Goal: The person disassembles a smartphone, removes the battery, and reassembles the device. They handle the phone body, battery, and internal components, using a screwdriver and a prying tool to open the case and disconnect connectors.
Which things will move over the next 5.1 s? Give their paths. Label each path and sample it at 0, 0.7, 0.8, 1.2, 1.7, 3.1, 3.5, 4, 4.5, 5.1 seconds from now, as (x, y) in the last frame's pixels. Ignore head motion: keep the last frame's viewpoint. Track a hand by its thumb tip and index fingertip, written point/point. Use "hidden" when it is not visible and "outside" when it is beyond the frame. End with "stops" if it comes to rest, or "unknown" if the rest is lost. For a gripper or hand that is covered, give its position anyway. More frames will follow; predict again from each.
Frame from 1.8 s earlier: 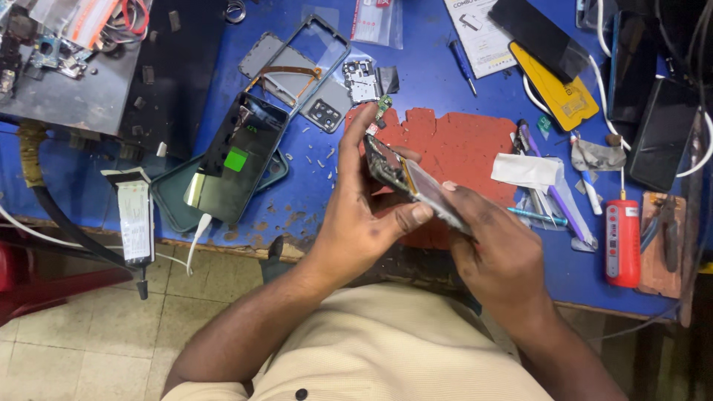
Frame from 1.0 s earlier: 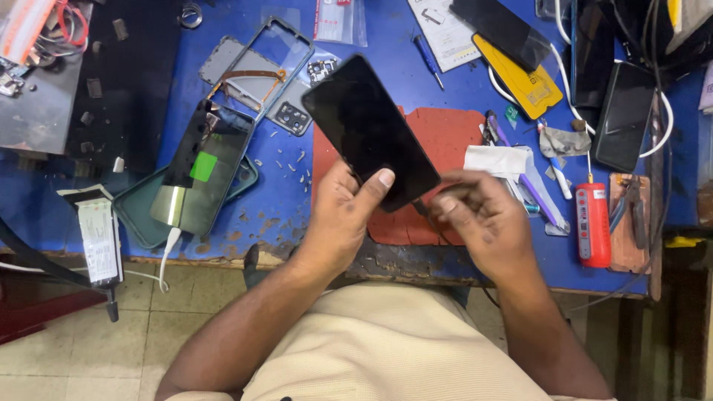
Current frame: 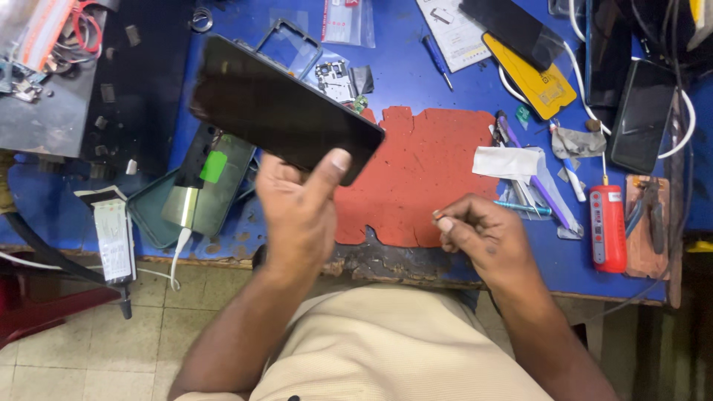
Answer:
opened black smartphone: (287, 109) (362, 127) (358, 128) (359, 128) (413, 161) (366, 189) (363, 184) (366, 185) (364, 188) (363, 193)
black charging cable: (438, 216) (424, 189) (423, 189) (425, 193) (470, 296) (435, 235) (435, 229) (437, 227) (431, 229) hidden
left hand: (342, 157)/(316, 123) (386, 165)/(377, 138) (387, 167)/(376, 138) (397, 175)/(383, 145) (426, 219)/(422, 176) (375, 205)/(364, 139) (372, 197)/(363, 136) (375, 196)/(365, 139) (377, 200)/(363, 145) (375, 202)/(362, 146)
right hand: (444, 220)/(439, 218) (427, 199)/(440, 183) (427, 199)/(440, 184) (425, 201)/(438, 195) (442, 209)/(437, 189) (469, 218)/(474, 212) (481, 204)/(486, 198) (431, 245)/(447, 207) (408, 255)/(425, 201) (404, 260)/(419, 208)

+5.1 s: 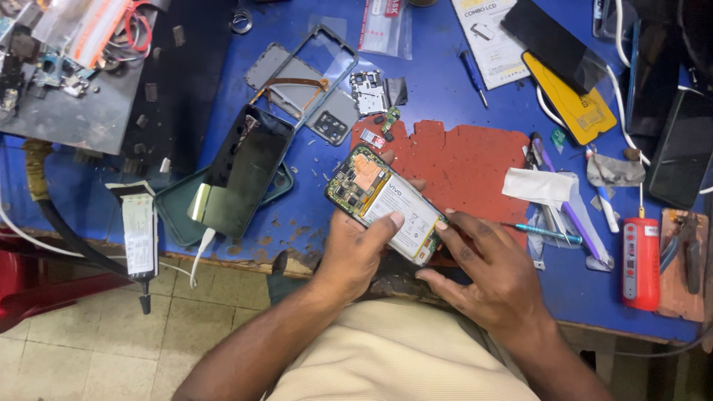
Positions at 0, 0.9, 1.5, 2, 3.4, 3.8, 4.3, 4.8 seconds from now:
opened black smartphone: (387, 205) (425, 185) (422, 187) (416, 192) (411, 221) (411, 221) (414, 221) (423, 219)
black charging cable: hidden hidden (491, 298) (481, 286) hidden (471, 228) stops
white Vivo battery: (401, 216) hidden hidden hidden (422, 221) (417, 223) (417, 222) (428, 223)
left hand: (399, 216)/(389, 158) (398, 188)/(402, 163) (398, 186)/(403, 169) (395, 191)/(398, 162) (336, 205)/(339, 189) (370, 208)/(374, 199) (390, 201)/(385, 194) (421, 210)/(425, 191)
right hand: (423, 276)/(443, 225) (463, 236)/(462, 212) (461, 236)/(454, 218) (453, 239)/(446, 215) (461, 248)/(449, 224) (479, 243)/(482, 225) (467, 240)/(473, 222) (466, 240)/(473, 216)

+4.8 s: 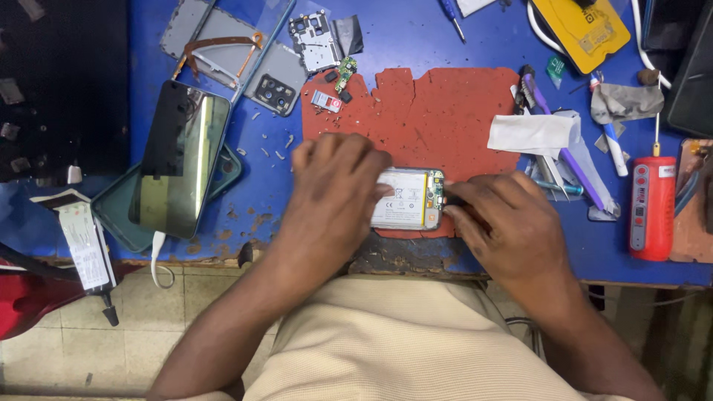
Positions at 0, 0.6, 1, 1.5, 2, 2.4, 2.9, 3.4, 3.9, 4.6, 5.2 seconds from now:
opened black smartphone: (390, 199) (404, 201) (406, 201) (387, 201) (384, 202) (381, 201) (380, 199) (388, 198) (390, 199) (387, 200) (349, 217)
black charging cable: (451, 200) (456, 201) (456, 201) (454, 202) hidden hidden hidden hidden hidden hidden (427, 212)
white Vivo battery: (399, 199) (411, 201) (369, 181) (408, 117) (395, 125) stops
bright orange flex cable: hidden hidden (417, 184) (386, 189) (386, 189) (386, 189) (386, 189) (395, 189) (398, 190) (399, 192) (412, 141)
left hand: (385, 190)/(387, 166) (395, 174)/(393, 167) (320, 152)/(338, 140) (375, 99)/(392, 77) (344, 189)/(346, 179) (344, 194)/(346, 184) (341, 190)/(338, 185) (358, 196)/(355, 184) (368, 201)/(376, 173) (365, 194)/(374, 155) (359, 137)/(349, 98)
right hand: (448, 213)/(453, 185) (424, 239)/(440, 158) (428, 240)/(446, 158) (456, 212)/(461, 186) (446, 207)/(448, 184) (443, 208)/(445, 180) (442, 204)/(447, 179) (439, 200)/(442, 188) (437, 197)/(441, 184) (431, 193)/(441, 183) (443, 183)/(460, 170)

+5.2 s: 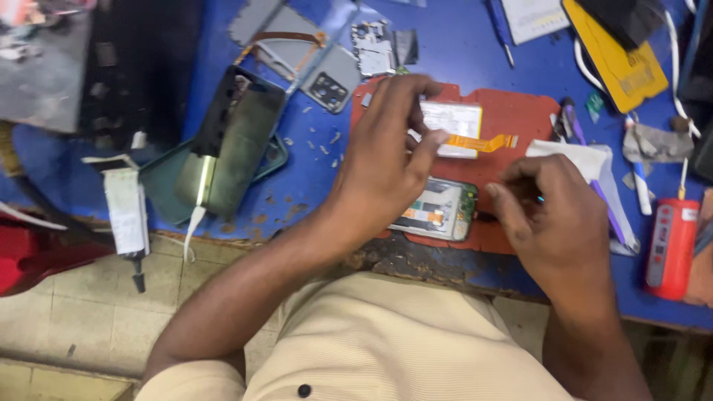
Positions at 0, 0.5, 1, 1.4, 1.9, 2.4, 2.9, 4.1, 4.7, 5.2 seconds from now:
opened black smartphone: (429, 208) (429, 208) (429, 208) (429, 208) (394, 182) (395, 181) (398, 180) (379, 181) (383, 186) (381, 188)
bright orange flex cable: (474, 143) (471, 128) stops
brownish orange flex cable: (284, 36) outside (454, 224) (430, 205) (417, 206) (414, 210) (415, 212) hidden (418, 200) (418, 200)
left hand: (423, 131)/(424, 92) (300, 11)/outside (440, 202)/(443, 199) (356, 212)/(369, 190) (382, 235)/(389, 199) (389, 235)/(390, 198) (389, 235)/(389, 199) (382, 232)/(379, 197) stops
right hand: (493, 189)/(513, 179) (516, 193)/(529, 188) (456, 207)/(471, 191) (448, 199)/(441, 189) (430, 204)/(425, 192) (430, 205)/(426, 193) (434, 206)/(427, 194) (425, 217)/(397, 183) stops

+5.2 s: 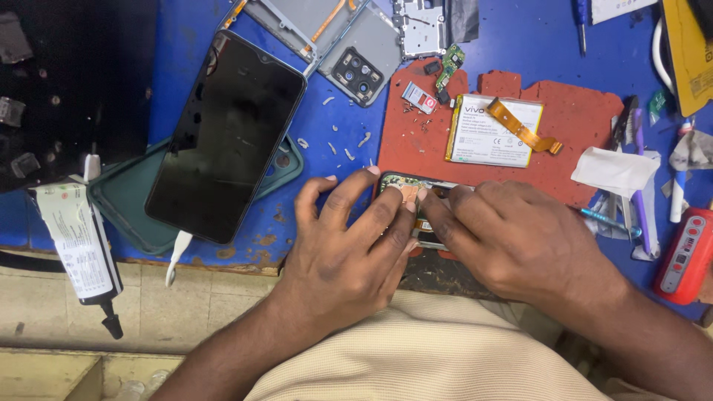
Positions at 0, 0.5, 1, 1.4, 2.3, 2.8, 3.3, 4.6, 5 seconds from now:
opened black smartphone: (426, 214) (440, 215) (438, 210) (438, 212) (438, 212) (438, 210) (446, 214) (480, 202) (477, 197)
brownish orange flex cable: (440, 200) (437, 203) (434, 206) (433, 205) (433, 204) (434, 203) (438, 207) (504, 194) (497, 190)
left hand: (408, 251)/(408, 206) (407, 250)/(407, 211) (410, 252)/(410, 217) (415, 251)/(415, 213) (414, 247)/(413, 209) (418, 248)/(414, 204) (421, 241)/(409, 199) (474, 227)/(501, 198) (474, 229)/(501, 196)
right hand: (456, 235)/(430, 197) (485, 225)/(462, 197) (463, 208)/(471, 205) (458, 207)/(468, 205) (454, 206)/(470, 205) (455, 208)/(466, 201) (478, 225)/(469, 208) (533, 230)/(538, 206) (513, 229)/(515, 199)

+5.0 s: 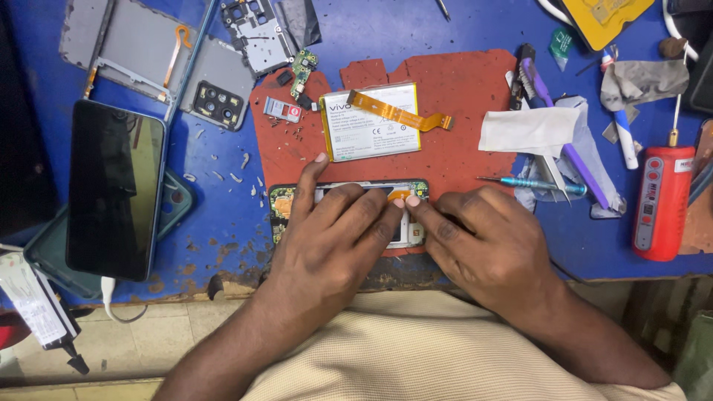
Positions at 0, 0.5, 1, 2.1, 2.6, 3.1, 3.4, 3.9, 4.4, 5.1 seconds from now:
opened black smartphone: (349, 214) (348, 214) (352, 221) (330, 240) (318, 258) (295, 260) (295, 260) (295, 260) (295, 260) (330, 256)
white Vivo battery: (371, 121) (371, 121) (371, 121) (370, 129) (427, 137) (420, 257) (416, 277) (402, 252) (399, 285) (394, 340)
brownish orange flex cable: (397, 195) (396, 195) (396, 203) (339, 242) stops
left hand: (377, 239)/(395, 202) (377, 238)/(393, 203) (368, 240)/(387, 209) (293, 245)/(291, 214) (298, 261)/(286, 225) (365, 287)/(368, 256) (356, 300)/(370, 263) (328, 243)/(332, 188) (291, 247)/(276, 196) (326, 273)/(310, 204)
right hand: (426, 230)/(409, 202) (436, 230)/(414, 202) (438, 232)/(420, 205) (379, 172)/(351, 116) (446, 195)/(437, 123) (479, 253)/(426, 236) (474, 269)/(424, 242) (453, 273)/(392, 225) outside (409, 358)/(405, 326)

